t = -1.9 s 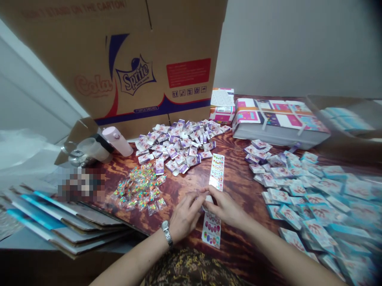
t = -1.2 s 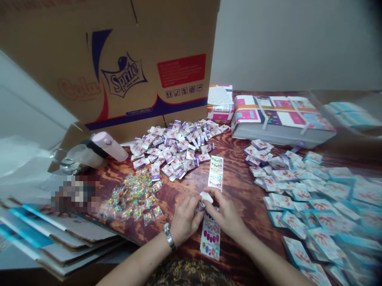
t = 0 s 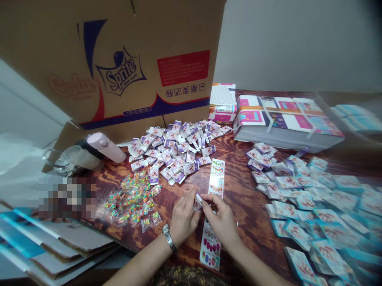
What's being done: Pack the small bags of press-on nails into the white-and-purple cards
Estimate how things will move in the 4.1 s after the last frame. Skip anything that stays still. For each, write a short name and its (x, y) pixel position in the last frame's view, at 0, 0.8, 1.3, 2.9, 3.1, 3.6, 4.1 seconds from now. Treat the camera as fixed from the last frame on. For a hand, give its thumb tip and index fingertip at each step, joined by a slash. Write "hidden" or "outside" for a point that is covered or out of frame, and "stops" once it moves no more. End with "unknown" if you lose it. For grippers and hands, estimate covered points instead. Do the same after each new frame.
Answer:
strip of press-on nails: (213, 218) (213, 218) (213, 218) (213, 218) (216, 205) (217, 189) (209, 201)
left hand: (196, 209)/(197, 189) (201, 206)/(199, 187) (196, 204)/(197, 185) (210, 222)/(211, 203) (210, 222)/(209, 200) (215, 211)/(210, 186) (206, 191)/(203, 187)
right hand: (203, 200)/(200, 196) (206, 198)/(200, 197) (200, 193)/(199, 194) (225, 187)/(227, 173) (215, 210)/(212, 187) (219, 199)/(214, 198) (215, 217)/(204, 216)

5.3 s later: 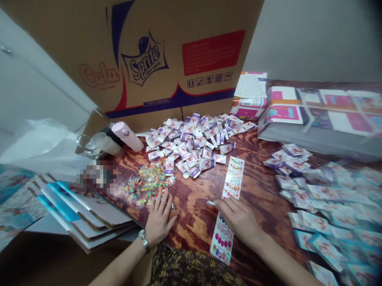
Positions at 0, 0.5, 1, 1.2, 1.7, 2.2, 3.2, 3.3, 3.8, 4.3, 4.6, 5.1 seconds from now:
small white-and-purple card box: hidden hidden hidden hidden (194, 168) (194, 169) (203, 208) (203, 206) (213, 201) (218, 197) (218, 199) (218, 195)
strip of press-on nails: (212, 203) (212, 195) (195, 187) (194, 186) (204, 189) (228, 180) (225, 211) (225, 208) hidden hidden hidden hidden
small bag of colorful pieces: hidden (197, 189) (193, 190) (194, 190) (202, 191) (218, 181) (214, 208) (213, 206) hidden hidden hidden hidden
left hand: (176, 214)/(176, 197) (193, 214)/(199, 203) (195, 210)/(197, 196) (193, 212)/(195, 199) (191, 175)/(199, 167) (195, 174)/(199, 165) (212, 195)/(217, 203) (212, 194)/(218, 202) (215, 213)/(216, 190) (210, 206)/(217, 191) (214, 208)/(221, 198) (213, 205)/(219, 194)
right hand: (221, 207)/(215, 204) (218, 200)/(214, 198) (202, 190)/(196, 187) (201, 191)/(197, 188) (211, 191)/(202, 187) (225, 186)/(218, 180) (217, 204)/(215, 196) (218, 207)/(214, 198) (219, 200)/(217, 191) (222, 197)/(217, 187) (220, 198)/(216, 187) (222, 196)/(220, 185)

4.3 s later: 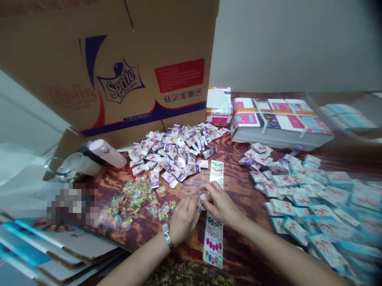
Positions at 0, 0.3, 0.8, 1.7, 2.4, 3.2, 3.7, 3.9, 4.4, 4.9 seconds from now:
small white-and-purple card box: (202, 201) (203, 203) (202, 199) (199, 198) (231, 147) stops
strip of press-on nails: (214, 219) (214, 219) (214, 219) (214, 219) (215, 211) (212, 205) (209, 207) (204, 205) (193, 198) (195, 197)
small bag of colorful pieces: hidden hidden hidden hidden hidden hidden hidden hidden (189, 212) (191, 200)
left hand: (196, 211)/(201, 195) (200, 212)/(205, 201) (199, 210)/(202, 198) (196, 205)/(196, 185) (212, 231)/(214, 211) (206, 198)/(207, 202) (206, 201)/(210, 200) (204, 207)/(202, 199) (182, 218)/(187, 211) (195, 214)/(194, 200)
right hand: (206, 199)/(200, 191) (204, 201)/(199, 191) (204, 199)/(202, 189) (203, 205)/(197, 194) (217, 209)/(213, 188) (222, 202)/(209, 196) (212, 202)/(206, 190) (210, 206)/(203, 200) (198, 199)/(198, 201) (199, 198)/(200, 201)

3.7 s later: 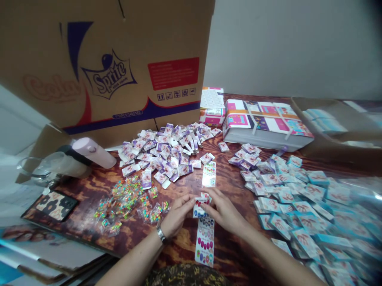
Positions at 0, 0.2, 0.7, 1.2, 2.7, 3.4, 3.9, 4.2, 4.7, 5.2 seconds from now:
small white-and-purple card box: (146, 180) (146, 180) (146, 180) (146, 180) (155, 191) (172, 199) (181, 208) (187, 207) (186, 206) (187, 204)
strip of press-on nails: (202, 207) (196, 206) (185, 199) (188, 197) (187, 195) (187, 207) (190, 210) hidden hidden hidden
small bag of colorful pieces: hidden hidden (181, 213) (182, 201) (185, 194) (183, 205) hidden hidden hidden hidden
left hand: (199, 202)/(202, 200) (196, 207)/(194, 200) (174, 220)/(180, 212) (187, 215)/(186, 201) (151, 182)/(152, 175) (169, 206)/(165, 195) (179, 215)/(187, 199) (175, 213)/(188, 200) (178, 212)/(187, 198) (179, 210)/(187, 196)
right hand: (204, 202)/(199, 191) (202, 206)/(195, 201) (190, 199)/(190, 202) (191, 198)/(192, 201) (188, 195)/(183, 193) (185, 206)/(182, 194) (188, 208)/(184, 196) (191, 205)/(186, 192) (189, 206)/(189, 195) (190, 202)/(187, 195)

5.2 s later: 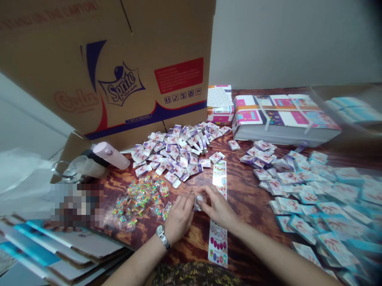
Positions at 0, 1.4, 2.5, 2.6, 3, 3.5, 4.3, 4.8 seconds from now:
small white-and-purple card box: (198, 202) (196, 200) (238, 168) (242, 166) stops
strip of press-on nails: (218, 214) (218, 214) (218, 214) (218, 214) (220, 210) (217, 194) (209, 200) (206, 205)
left hand: (191, 209)/(198, 195) (192, 208)/(195, 193) (210, 215)/(212, 200) (214, 224)/(216, 209) (216, 231)/(217, 212) (218, 212)/(210, 184) (203, 192)/(206, 193) (212, 211)/(216, 199)
right hand: (201, 201)/(198, 193) (198, 198)/(197, 197) (244, 175)/(244, 170) (238, 180)/(238, 172) (220, 208)/(215, 191) (225, 195)/(216, 192) (215, 203)/(210, 205) (211, 204)/(211, 201)

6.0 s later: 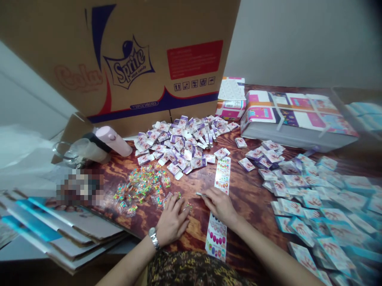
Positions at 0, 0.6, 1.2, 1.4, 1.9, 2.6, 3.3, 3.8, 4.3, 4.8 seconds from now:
small white-and-purple card box: hidden hidden hidden (197, 163) (197, 159) (205, 182) (201, 208) (200, 205) (206, 201) (211, 198)
strip of press-on nails: (200, 195) (196, 197) (193, 196) (194, 197) (193, 193) (214, 186) (214, 209) hidden hidden hidden
small bag of colorful pieces: (186, 207) (194, 201) (193, 200) (193, 199) hidden hidden hidden hidden hidden hidden
left hand: (188, 220)/(192, 208) (197, 220)/(199, 206) (197, 219)/(201, 205) (195, 218)/(200, 211) (199, 169)/(204, 160) (204, 184)/(207, 182) (206, 196)/(210, 206) (200, 188)/(205, 196) (202, 206)/(208, 192) (206, 208)/(213, 196)
right hand: (204, 197)/(201, 197) (201, 199)/(200, 201) (199, 200)/(194, 196) (199, 203)/(195, 199) (197, 195)/(193, 195) (216, 185)/(210, 177) (214, 208)/(210, 199) (211, 204)/(208, 196) (211, 200)/(206, 192) (213, 197)/(208, 189)

